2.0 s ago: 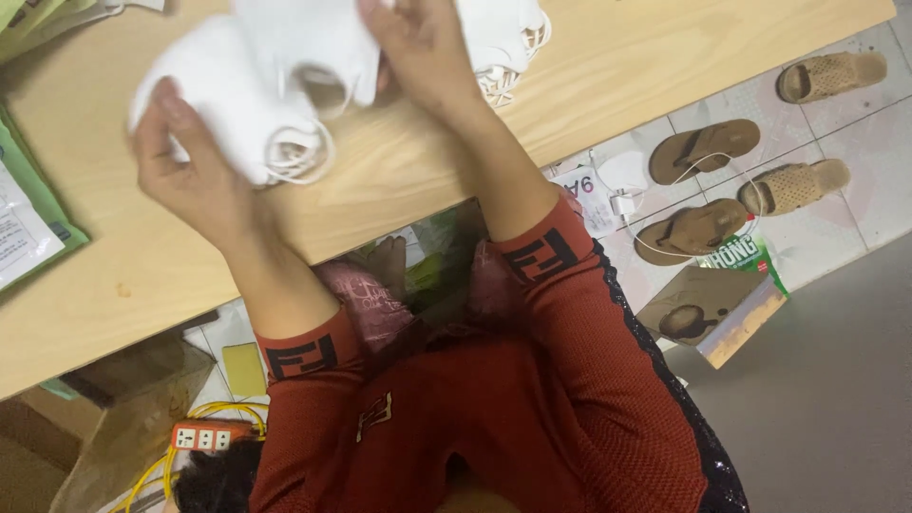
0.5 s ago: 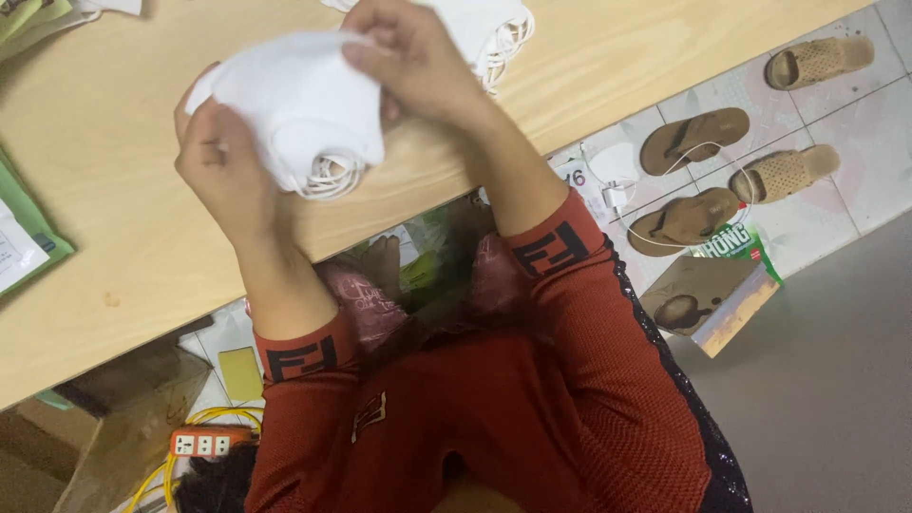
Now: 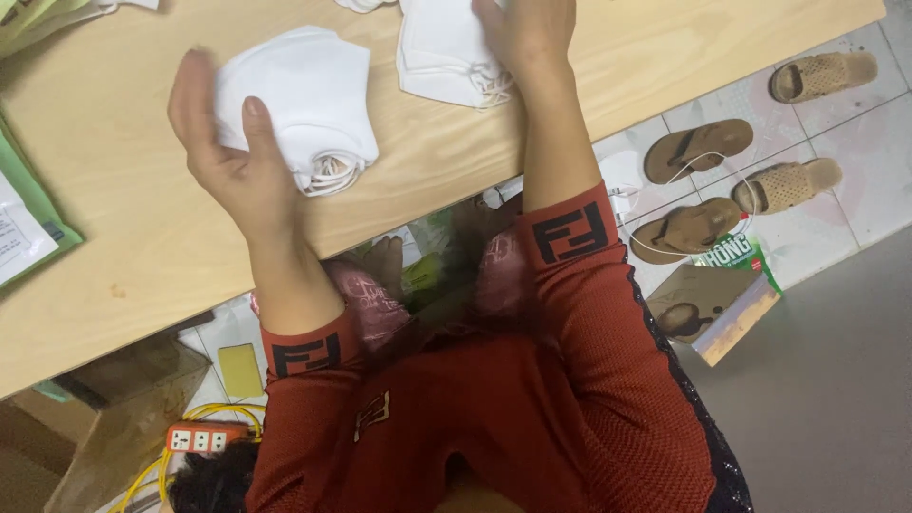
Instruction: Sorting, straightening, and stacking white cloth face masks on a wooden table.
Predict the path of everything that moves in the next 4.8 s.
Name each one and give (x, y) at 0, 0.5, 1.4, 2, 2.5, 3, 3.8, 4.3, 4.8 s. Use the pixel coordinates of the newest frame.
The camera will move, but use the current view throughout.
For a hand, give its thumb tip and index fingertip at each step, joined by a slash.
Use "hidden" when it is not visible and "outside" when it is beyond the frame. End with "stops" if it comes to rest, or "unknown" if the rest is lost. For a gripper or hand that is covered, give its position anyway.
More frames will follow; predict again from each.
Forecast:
stack of white face masks: (296, 111) (295, 105) (297, 129) (303, 106) (303, 109) (308, 107) (283, 97) (273, 86) (272, 84)
left hand: (245, 98)/(195, 61) (249, 89)/(255, 74) (189, 97)/(238, 72) (195, 117)/(238, 56) (244, 124)/(207, 50) (250, 120)/(212, 47) (274, 98)/(240, 78) (230, 91)/(248, 51) (227, 91)/(250, 51)

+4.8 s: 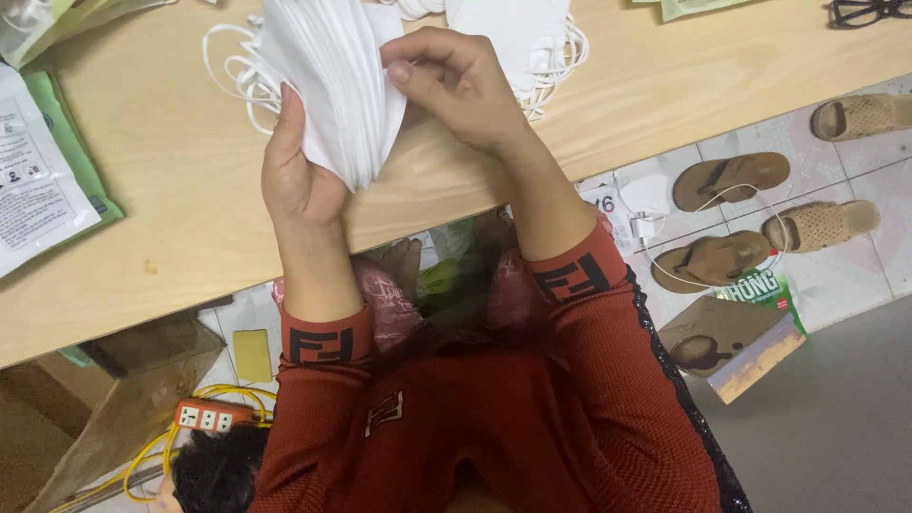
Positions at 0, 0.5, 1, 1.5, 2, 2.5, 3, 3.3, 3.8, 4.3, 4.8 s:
stack of white face masks: (331, 86) (334, 86) (341, 91) stops
right hand: (393, 69)/(384, 56) (393, 77)/(390, 48) (395, 59)/(387, 47) (397, 65)/(392, 48) (401, 56)/(384, 31) (381, 99)/(382, 29) (393, 71)/(376, 25) (383, 80)/(376, 35) (385, 84)/(378, 38) (389, 74)/(373, 38) (383, 100)/(375, 36)

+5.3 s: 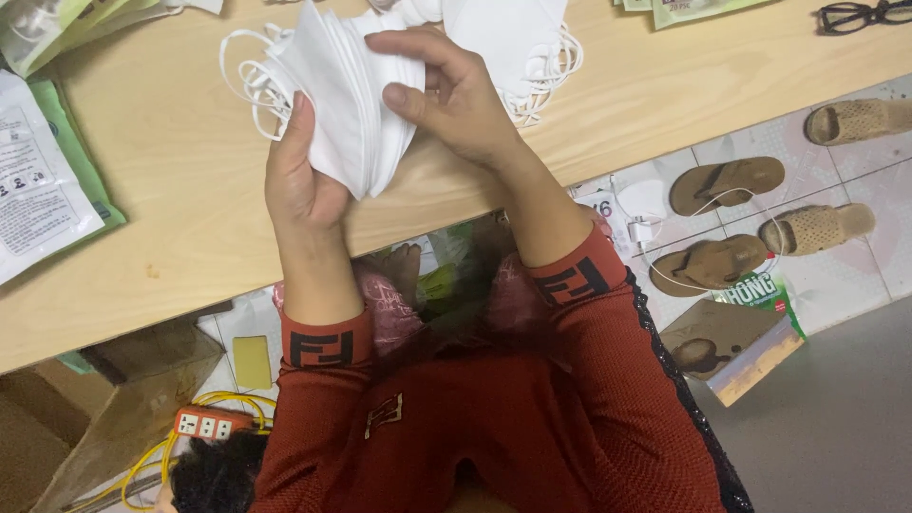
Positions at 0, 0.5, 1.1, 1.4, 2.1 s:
right hand: (385, 89)/(373, 42) (390, 84)/(385, 12) (386, 89)/(375, 39) (393, 77)/(374, 26) (389, 82)/(379, 38)

